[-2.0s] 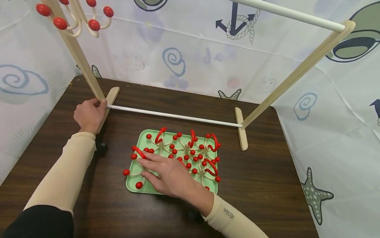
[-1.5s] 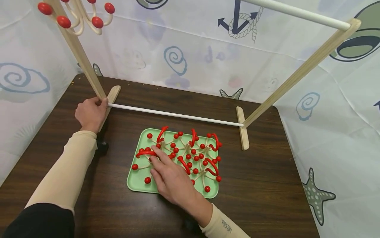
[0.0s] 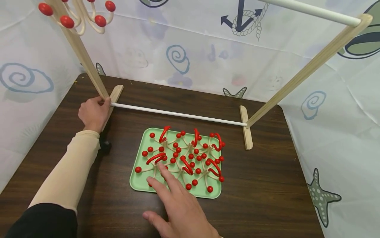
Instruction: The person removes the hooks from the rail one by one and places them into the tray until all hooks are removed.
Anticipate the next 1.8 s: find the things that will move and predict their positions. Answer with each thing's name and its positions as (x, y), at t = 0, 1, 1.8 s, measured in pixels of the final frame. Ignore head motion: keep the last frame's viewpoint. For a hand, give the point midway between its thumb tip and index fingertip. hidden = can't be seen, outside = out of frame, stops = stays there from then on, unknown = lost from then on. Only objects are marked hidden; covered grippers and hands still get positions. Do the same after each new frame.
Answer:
cream multi-prong hook with red ball tips: (80, 11) (80, 11) (70, 12)
right hand: (141, 193) (69, 23) (51, 7)

